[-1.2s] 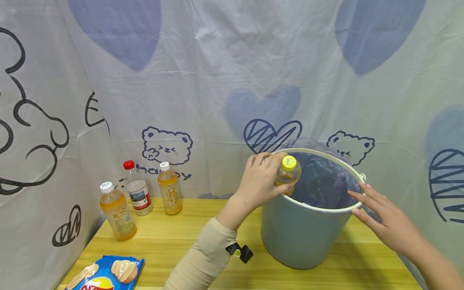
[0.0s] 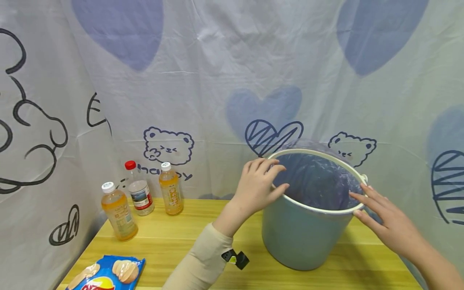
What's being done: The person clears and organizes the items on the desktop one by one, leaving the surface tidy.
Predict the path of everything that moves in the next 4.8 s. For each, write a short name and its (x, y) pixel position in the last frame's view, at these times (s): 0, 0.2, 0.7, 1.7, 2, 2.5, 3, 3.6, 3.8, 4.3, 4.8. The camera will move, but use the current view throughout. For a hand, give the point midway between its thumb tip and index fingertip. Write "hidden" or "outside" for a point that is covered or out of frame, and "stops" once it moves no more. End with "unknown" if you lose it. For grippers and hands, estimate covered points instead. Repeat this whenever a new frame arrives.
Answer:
left hand: (281, 176) (274, 178) (250, 190) (196, 195) (176, 196) (145, 199) (123, 202) (115, 194) (116, 191) (120, 193) (129, 193)

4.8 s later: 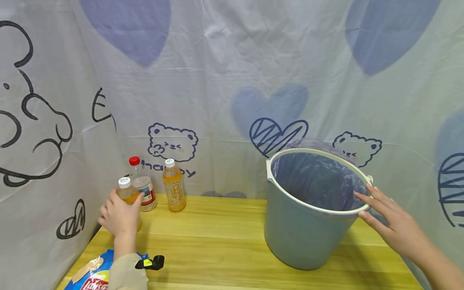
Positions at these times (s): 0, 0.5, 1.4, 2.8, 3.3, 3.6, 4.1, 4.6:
white-capped amber tea bottle: (130, 205) (148, 204) (180, 197) (228, 156) (247, 142) (257, 138) (278, 143) (290, 157)
left hand: (132, 189) (151, 190) (185, 184) (232, 148) (248, 134) (257, 129) (278, 135) (290, 149)

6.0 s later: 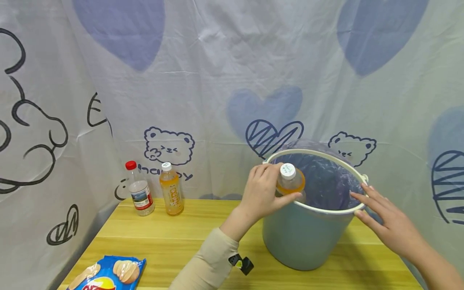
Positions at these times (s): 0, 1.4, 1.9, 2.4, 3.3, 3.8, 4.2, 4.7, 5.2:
left hand: (287, 180) (269, 189) (247, 197) (223, 195) (185, 193) (173, 187) (169, 178) (173, 175) (173, 178)

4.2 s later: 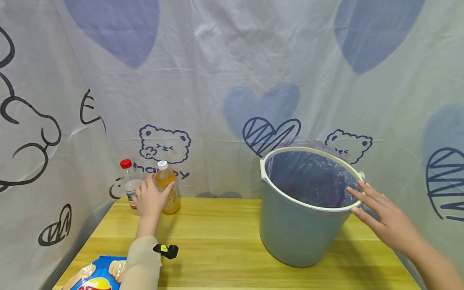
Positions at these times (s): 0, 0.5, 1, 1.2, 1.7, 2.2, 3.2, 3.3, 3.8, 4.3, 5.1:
white-capped amber tea bottle: (167, 189) (169, 189) (169, 190) (169, 191) (171, 194) (175, 195) (200, 181) (203, 180) (216, 166) (239, 153) (267, 151)
left hand: (165, 176) (169, 174) (169, 177) (170, 178) (171, 181) (177, 182) (202, 174) (206, 173) (219, 159) (240, 150) (265, 149)

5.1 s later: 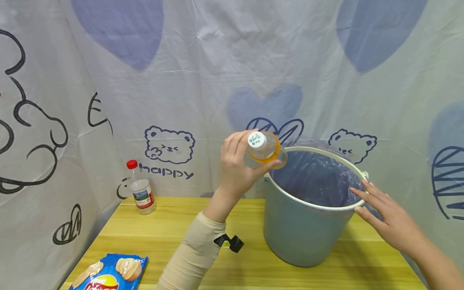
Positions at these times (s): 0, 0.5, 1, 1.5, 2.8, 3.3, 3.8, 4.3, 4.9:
white-capped amber tea bottle: (268, 150) (275, 163) (287, 173) (292, 178) (297, 194) stops
left hand: (265, 148) (271, 161) (277, 171) (282, 174) (265, 188) (244, 202) (220, 209) (192, 202) (167, 194)

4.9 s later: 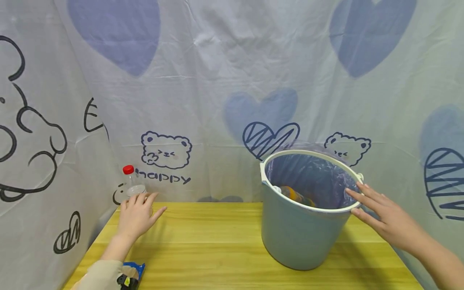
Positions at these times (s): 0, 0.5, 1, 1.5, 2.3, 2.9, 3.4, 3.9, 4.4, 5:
red-capped clear water bottle: (135, 188) (135, 188) (135, 188) (139, 194) (144, 190) (155, 197) (162, 202) (174, 199) (189, 192) (207, 181)
left hand: (163, 199) (149, 189) (135, 181) (136, 174) (145, 177) (161, 186) (170, 190) (182, 187) (196, 180) (215, 166)

